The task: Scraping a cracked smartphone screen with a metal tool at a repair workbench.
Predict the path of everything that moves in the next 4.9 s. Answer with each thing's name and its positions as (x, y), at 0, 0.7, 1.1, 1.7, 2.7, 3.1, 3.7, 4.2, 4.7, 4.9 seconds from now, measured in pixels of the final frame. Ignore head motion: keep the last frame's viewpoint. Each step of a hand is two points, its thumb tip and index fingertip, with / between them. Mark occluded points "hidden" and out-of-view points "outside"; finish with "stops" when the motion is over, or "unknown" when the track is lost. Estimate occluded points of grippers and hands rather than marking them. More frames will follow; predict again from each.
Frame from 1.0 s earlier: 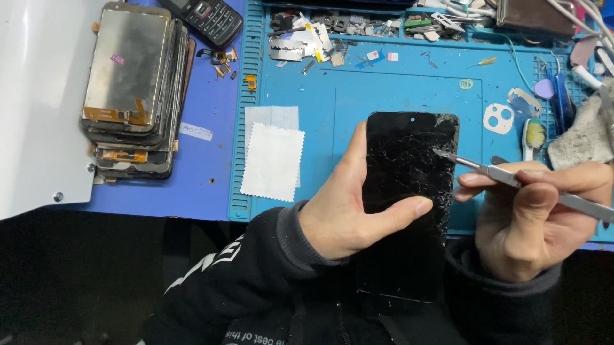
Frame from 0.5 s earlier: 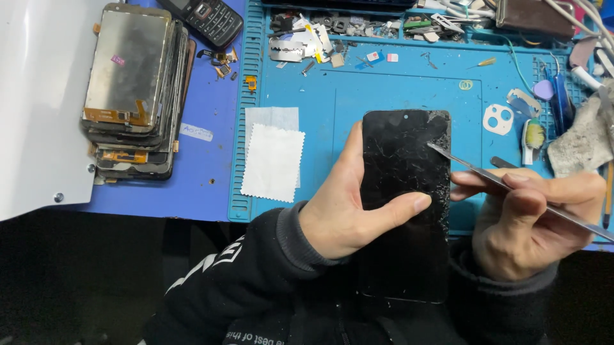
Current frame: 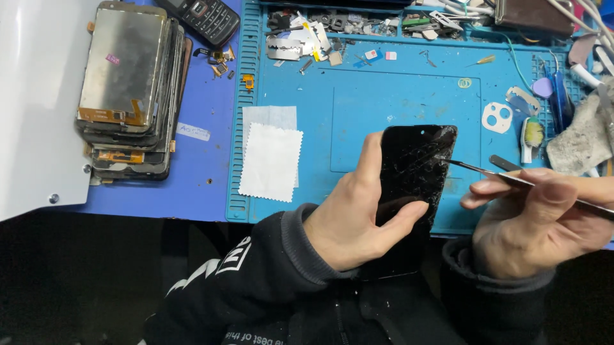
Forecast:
cracked black smartphone screen: (407, 201) (403, 198) (403, 199) (364, 157) (390, 172) (395, 176) (405, 190) (403, 187) (403, 190) (403, 200)
metal scalpel: (537, 189) (461, 222) (491, 220) (534, 174) (482, 179) (525, 173) (597, 208) (497, 182) (523, 173) (591, 208)
left hand: (422, 211)/(393, 131) (422, 192)/(405, 128) (421, 193)/(403, 126) (369, 142)/(345, 87) (400, 151)/(374, 75) (409, 158)/(383, 77) (422, 177)/(400, 99) (420, 175)/(397, 102) (421, 177)/(401, 101) (420, 188)/(407, 115)
right hand: (555, 198)/(532, 181) (440, 204)/(451, 184) (482, 189)/(479, 179) (508, 153)/(495, 152) (446, 158)/(450, 134) (489, 153)/(486, 131) (565, 179)/(514, 144) (463, 154)/(464, 135) (483, 150)/(479, 132) (548, 179)/(517, 155)

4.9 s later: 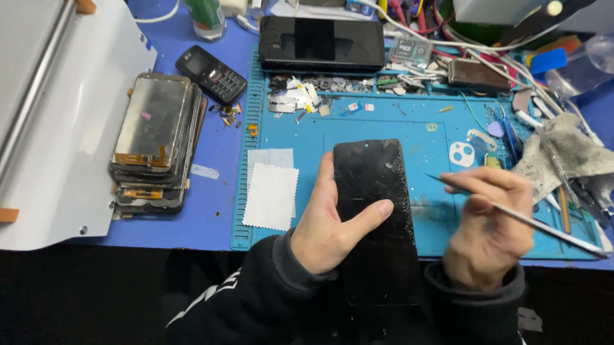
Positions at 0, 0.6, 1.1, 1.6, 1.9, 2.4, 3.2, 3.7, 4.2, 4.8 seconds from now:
cracked black smartphone screen: (376, 218) (376, 231) (377, 224) (377, 227) stops
metal scalpel: (513, 214) (488, 211) (482, 205) (479, 203) (479, 203) (474, 209) (475, 205) (483, 210) (468, 232) (496, 219)
left hand: (388, 207)/(373, 153) (389, 222)/(375, 172) (389, 217)/(375, 166) (387, 219)/(375, 170) (388, 223)/(374, 169) (388, 222)/(376, 171) (387, 224)/(375, 174) (389, 226)/(375, 171) (387, 221)/(375, 171) (385, 219)/(370, 162)
right hand: (477, 193)/(459, 180) (473, 206)/(476, 201) (502, 210)/(471, 207) (503, 209)/(475, 211) (500, 206)/(474, 211) (472, 211)/(472, 203) (483, 204)/(470, 207) (485, 213)/(471, 207) (455, 237)/(460, 215) (484, 221)/(491, 205)

